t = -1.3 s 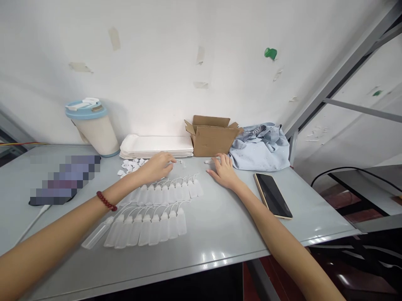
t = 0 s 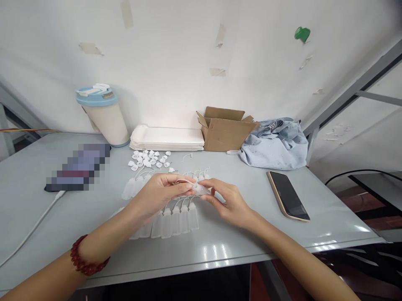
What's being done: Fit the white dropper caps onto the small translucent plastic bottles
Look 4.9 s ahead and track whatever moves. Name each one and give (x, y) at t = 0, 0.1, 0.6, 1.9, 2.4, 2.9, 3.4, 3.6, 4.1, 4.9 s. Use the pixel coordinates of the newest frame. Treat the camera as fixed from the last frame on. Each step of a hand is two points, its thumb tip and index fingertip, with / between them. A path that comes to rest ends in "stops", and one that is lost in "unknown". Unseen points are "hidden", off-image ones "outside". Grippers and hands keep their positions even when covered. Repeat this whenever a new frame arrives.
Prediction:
small translucent plastic bottle: (201, 190) (201, 190) (203, 190) (209, 198) (210, 194) (207, 196) (206, 198) (207, 205) (206, 222) (203, 220)
thin translucent tethered tip cap: (193, 183) (193, 183) hidden (202, 183) (201, 170) (200, 168) (206, 172) hidden hidden hidden
left hand: (194, 183)/(195, 182) (194, 184)/(196, 183) (194, 189)/(197, 196) (198, 194)/(203, 188) (204, 200)/(207, 185) (202, 202)/(211, 187) (201, 204)/(208, 191) (206, 211)/(209, 197) (206, 229)/(206, 216) (203, 228)/(202, 216)
right hand: (204, 196)/(197, 185) (204, 196)/(197, 184) (206, 195)/(196, 183) (208, 190)/(194, 186) (210, 185)/(198, 185) (208, 186)/(197, 185) (204, 194)/(196, 188) (203, 203)/(198, 203) (203, 216)/(209, 222) (203, 215)/(209, 217)

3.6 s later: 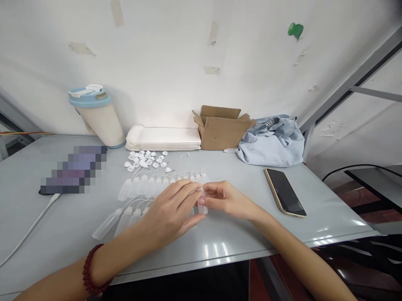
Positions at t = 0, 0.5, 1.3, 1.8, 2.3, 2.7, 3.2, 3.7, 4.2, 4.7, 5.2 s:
small translucent plastic bottle: (202, 204) (203, 221) (199, 219) (199, 216) stops
small translucent plastic bottle: (230, 150) (230, 150) (230, 150) (230, 150) (234, 152) (229, 159) (188, 181) (190, 185) (188, 185) (197, 180) (204, 177)
thin translucent tethered tip cap: (185, 155) (185, 155) (185, 155) (185, 155) (189, 154) (177, 155) (181, 176) (188, 182) hidden hidden hidden
left hand: (202, 210)/(205, 196) (203, 228)/(203, 215) (200, 227)/(199, 215) (186, 184)/(185, 178) (186, 159)/(189, 160) (176, 159)/(175, 160) (179, 176)/(182, 180) (189, 185)/(191, 188) (192, 188)/(196, 189) (169, 167)/(172, 168) (167, 173)/(172, 176)
right hand: (199, 202)/(195, 202) (200, 215)/(206, 221) (200, 214)/(206, 216) (230, 158)/(226, 151) (232, 158)/(228, 152) (226, 160)/(222, 157) (204, 185)/(195, 177) (203, 189)/(193, 180) (205, 191)/(189, 184) (207, 183)/(197, 175) (208, 181)/(201, 174)

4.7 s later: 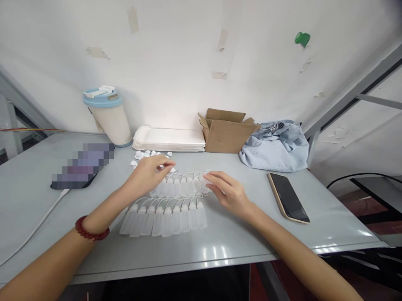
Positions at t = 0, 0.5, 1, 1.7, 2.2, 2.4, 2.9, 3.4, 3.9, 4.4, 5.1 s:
small translucent plastic bottle: (207, 179) (210, 177) (207, 178) (204, 182) (206, 185) (207, 185) (206, 186) (206, 187) (206, 191) (210, 189) (207, 191)
white dropper cap: (173, 170) (173, 170) (171, 169) (191, 181) (196, 180) (197, 181) (196, 183) (198, 188) (198, 192) (199, 189) (198, 193)
left hand: (174, 167)/(177, 168) (171, 173)/(176, 176) (169, 170)/(173, 173) (196, 180)/(193, 176) (197, 181)/(195, 177) (198, 182)/(195, 179) (199, 180)/(197, 186) (202, 188)/(200, 192) (200, 190)/(194, 204) (201, 191)/(200, 192) (202, 188)/(196, 209)
right hand: (211, 185)/(201, 176) (212, 182)/(205, 175) (211, 183)/(203, 175) (205, 190)/(198, 179) (205, 192)/(200, 180) (205, 192)/(200, 181) (209, 190)/(200, 183) (211, 190)/(200, 185) (213, 194)/(199, 191) (210, 192)/(203, 187) (208, 196)/(204, 190)

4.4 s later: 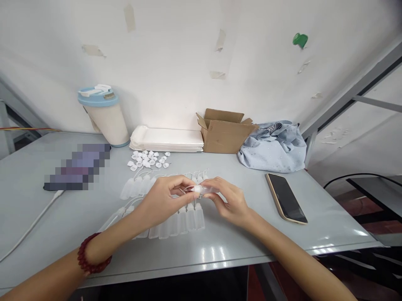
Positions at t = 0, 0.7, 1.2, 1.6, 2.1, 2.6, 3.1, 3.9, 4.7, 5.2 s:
small translucent plastic bottle: (208, 191) (204, 194) (205, 193) (204, 190) (204, 193) (201, 191) (214, 163) (216, 161) (218, 157) (218, 157)
white dropper cap: (197, 191) (195, 195) (196, 194) (191, 190) (192, 194) (193, 191) (208, 160) (210, 159) stops
white dropper cap: (166, 166) (166, 166) (166, 166) (166, 166) (166, 166) (166, 166) (167, 165) (168, 165) (177, 172) (182, 180)
left hand: (200, 192)/(198, 194) (201, 190)/(194, 211) (200, 197)/(198, 199) (199, 184)/(193, 204) (201, 189)/(196, 210) (196, 187)/(191, 201) (166, 169)/(170, 167) (168, 172)/(172, 172) (179, 174)/(181, 171) (187, 185)/(181, 181)
right hand: (208, 193)/(201, 188) (206, 198)/(202, 191) (207, 189)/(201, 196) (204, 196)/(201, 186) (208, 195)/(202, 191) (207, 188)/(202, 191) (220, 166)/(218, 159) (222, 165)/(218, 159) (207, 183)/(213, 186) (209, 184)/(216, 186)

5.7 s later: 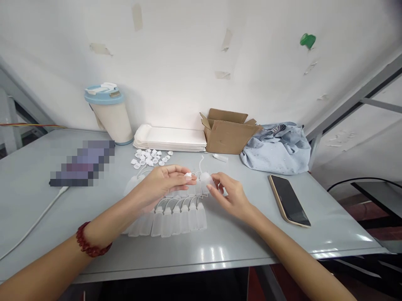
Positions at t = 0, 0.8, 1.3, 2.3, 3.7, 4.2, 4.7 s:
small translucent plastic bottle: (206, 180) (202, 193) (203, 189) (202, 190) (210, 180) stops
white dropper cap: (188, 176) (196, 181) (194, 179) hidden (192, 239) (190, 237) (198, 237)
left hand: (193, 175)/(191, 175) (201, 181)/(205, 182) (198, 181)/(197, 183) (197, 184)/(187, 199) (200, 221)/(203, 221) (184, 237)/(193, 242) (195, 237)/(200, 242)
right hand: (209, 186)/(208, 185) (206, 191)/(199, 202) (206, 194)/(199, 188) (207, 187)/(198, 192) (215, 176)/(208, 185) stops

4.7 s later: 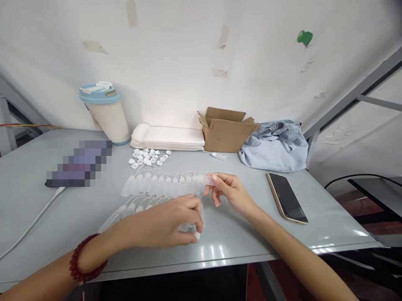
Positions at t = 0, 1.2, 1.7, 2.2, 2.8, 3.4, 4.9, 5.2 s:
small translucent plastic bottle: (207, 181) (206, 180) (207, 181) (207, 182) (203, 188) (210, 189) (206, 184) (204, 188)
white dropper cap: (197, 236) (195, 245) (205, 226) (194, 182) (194, 189) (200, 188) (193, 184) (191, 189)
left hand: (193, 236)/(198, 240) (191, 254)/(199, 251) (200, 228)/(201, 228) (198, 184)/(196, 183) (198, 188)/(196, 195) (200, 188)/(201, 193) (197, 187)/(197, 191) (195, 185)/(186, 203)
right hand: (212, 176)/(206, 187) (212, 176)/(207, 188) (212, 176)/(207, 188) (213, 177)/(204, 187) (207, 184)/(199, 192) (212, 176)/(199, 195) (207, 184)/(204, 192) (206, 190)/(199, 188)

